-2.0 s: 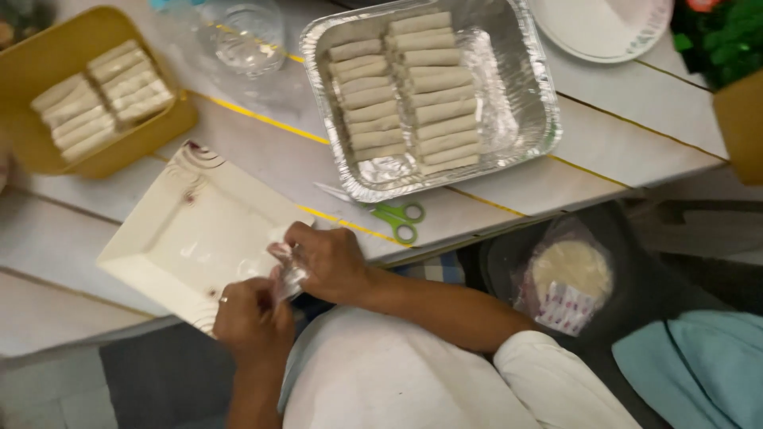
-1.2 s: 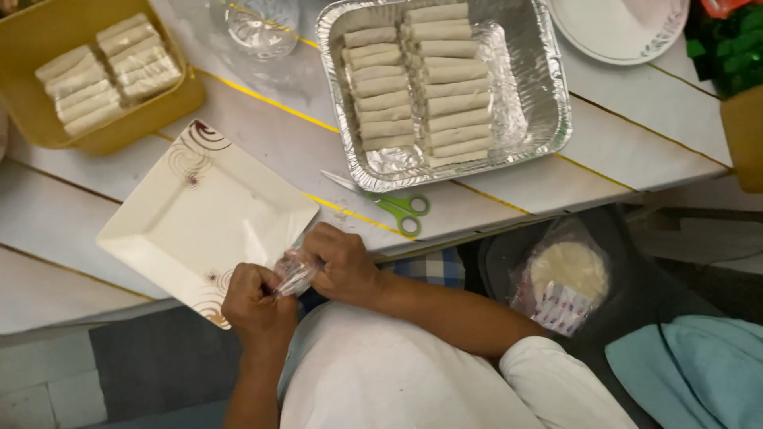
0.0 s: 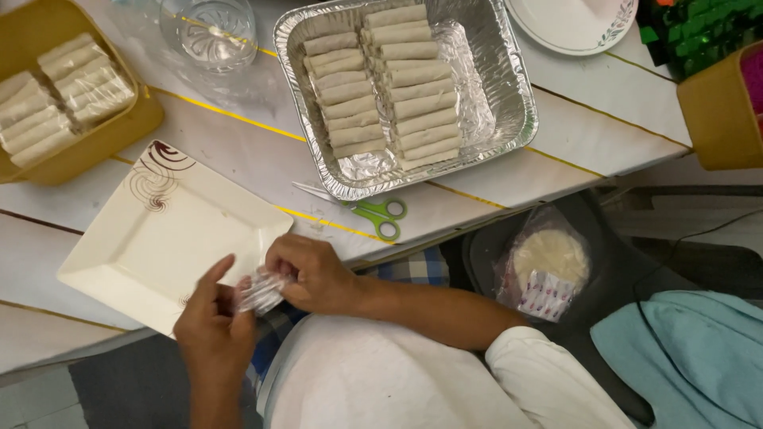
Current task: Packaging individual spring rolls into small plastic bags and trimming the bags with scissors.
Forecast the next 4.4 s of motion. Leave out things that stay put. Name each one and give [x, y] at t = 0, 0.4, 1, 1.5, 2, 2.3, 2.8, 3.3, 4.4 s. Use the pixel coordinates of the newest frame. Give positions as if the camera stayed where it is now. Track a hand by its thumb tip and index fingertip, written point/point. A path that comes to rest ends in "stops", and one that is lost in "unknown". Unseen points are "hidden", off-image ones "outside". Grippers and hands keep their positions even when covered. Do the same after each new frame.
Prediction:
small clear plastic bag: [259, 286] [264, 281] [264, 282] [267, 277] [267, 278] [259, 269] [242, 271] [240, 263] [224, 261]
green-handled scissors: [359, 209] [359, 209] [359, 209] [359, 209] [359, 209] [359, 209] [359, 209] [359, 209] [362, 230]
left hand: [241, 295]/[230, 260] [245, 287]/[243, 269] [245, 295]/[239, 295] [240, 288]/[242, 293] [253, 298]/[247, 281] [233, 281]/[232, 273] [230, 268]/[222, 270] [229, 283]/[221, 275] [206, 269]/[205, 267]
right hand: [283, 279]/[271, 271] [300, 276]/[271, 262] [299, 279]/[298, 278] [298, 275]/[278, 257] [294, 282]/[277, 257] [282, 283]/[275, 251] [310, 280]/[317, 260] [384, 241]/[391, 215] [389, 272]/[393, 266]

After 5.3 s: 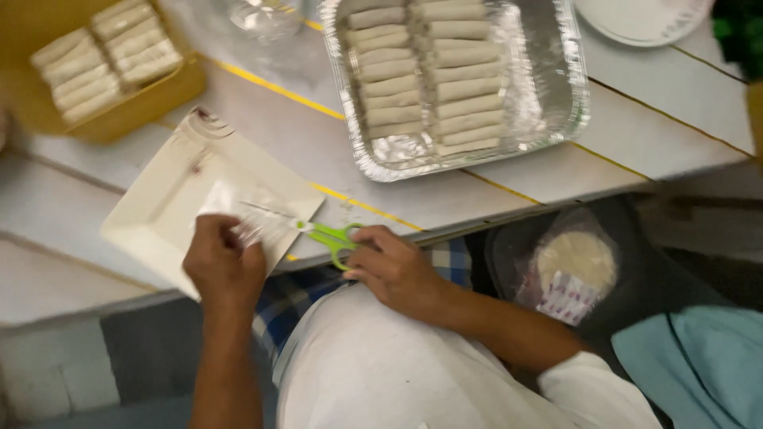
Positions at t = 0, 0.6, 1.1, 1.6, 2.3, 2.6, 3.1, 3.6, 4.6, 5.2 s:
small clear plastic bag: [242, 214] [258, 211] [271, 205] [286, 195] [308, 180] [318, 174] [318, 174] [318, 174] hidden hidden
green-handled scissors: [312, 230] [295, 208] stops
uncooked spring roll: [376, 18] [376, 18] [376, 18] [376, 18] hidden hidden hidden [388, 27] [393, 91] [399, 99]
left hand: [243, 242]/[235, 228] [274, 237]/[247, 227] [261, 202]/[242, 190] [352, 32]/outside [377, 20]/[403, 18] [387, 17]/[404, 20] [384, 30]/[400, 12] [391, 22]/outside [397, 90]/[405, 76] [401, 103]/[409, 90]
right hand: [346, 270]/[351, 264] [339, 244]/[336, 230] [400, 240]/[410, 213] [470, 176]/[492, 155] [473, 169]/[493, 151] stops

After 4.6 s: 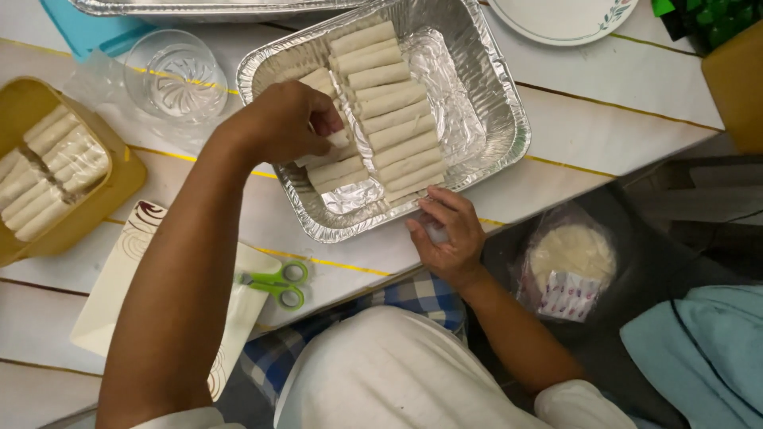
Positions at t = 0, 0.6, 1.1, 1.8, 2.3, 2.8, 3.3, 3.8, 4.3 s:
uncooked spring roll: [333, 142] [342, 146] hidden hidden hidden hidden hidden hidden [322, 126]
left hand: [327, 152]/[333, 135] [336, 159]/[343, 145] [339, 166]/[341, 144] [336, 169]/[334, 139] [331, 173]/[326, 145] [334, 176]/[326, 146] [334, 175]/[326, 146] [329, 167]/[322, 136] [316, 137]/[317, 125]
right hand: [412, 221]/[423, 203] [410, 224]/[421, 204] [409, 228]/[421, 211] [405, 235]/[417, 218] [407, 235]/[417, 217] [408, 235]/[418, 217] [408, 234]/[419, 215] [403, 229]/[418, 212] [411, 226]/[424, 209]

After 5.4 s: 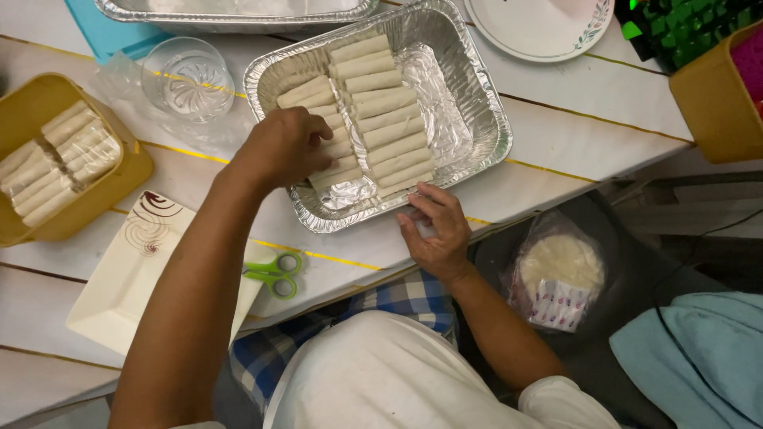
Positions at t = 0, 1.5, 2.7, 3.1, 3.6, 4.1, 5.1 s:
uncooked spring roll: [333, 143] [314, 238] [308, 254] [310, 252] [310, 252] [308, 256] [285, 236]
left hand: [327, 160]/[328, 138] [320, 261]/[314, 228] [321, 270]/[317, 243] [319, 267]/[318, 240] [315, 268]/[315, 243] [314, 266]/[324, 249] [278, 220]/[279, 220]
right hand: [401, 215]/[409, 197] [347, 259]/[346, 236] [318, 255]/[314, 254] [315, 255]/[317, 252] [317, 257]/[316, 246] [317, 258]/[315, 251] [314, 266]/[312, 242]

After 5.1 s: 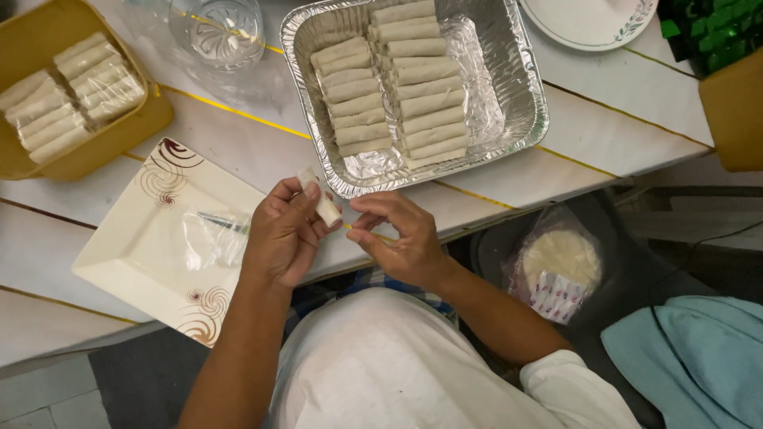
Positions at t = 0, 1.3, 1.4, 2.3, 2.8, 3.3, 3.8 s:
uncooked spring roll: [320, 199] [334, 216] [335, 218] [338, 232] [337, 230] [337, 238] [336, 243]
left hand: [315, 182]/[315, 183] [355, 228]/[342, 206] [350, 232]/[337, 211] [346, 246]/[347, 225] [343, 243]/[345, 226] [342, 250]/[344, 233] [342, 253]/[345, 236]
right hand: [352, 232]/[353, 207] [353, 223]/[349, 202] [350, 220]/[346, 198] [357, 231]/[351, 230] [356, 233]/[352, 225] [353, 241]/[352, 234] [353, 241]/[350, 242]

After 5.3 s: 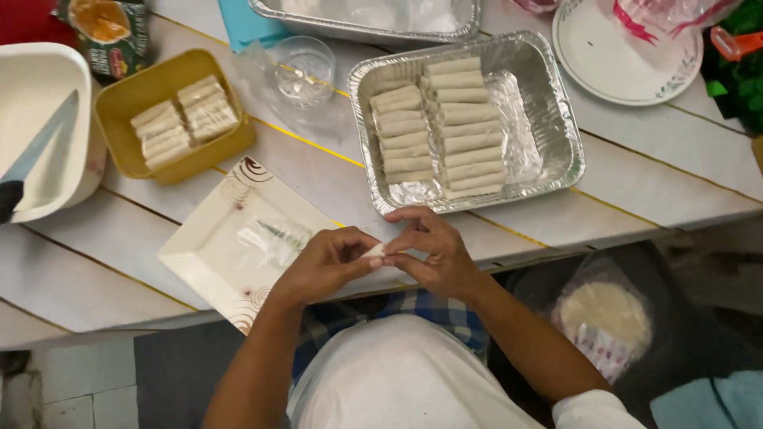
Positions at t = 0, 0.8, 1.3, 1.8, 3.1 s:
green-handled scissors: [292, 241] [292, 241] [292, 241] [292, 241] [305, 255]
uncooked spring roll: [374, 251] [363, 251] [368, 250] [365, 246] [256, 218]
left hand: [385, 268]/[387, 258] [376, 263]/[378, 249] [374, 262]/[376, 248] [372, 260]/[372, 244] [264, 222]/[259, 200]
right hand: [385, 257]/[385, 252] [386, 261]/[392, 242] [386, 249]/[383, 227] [383, 245]/[382, 225] [323, 286]/[311, 276]

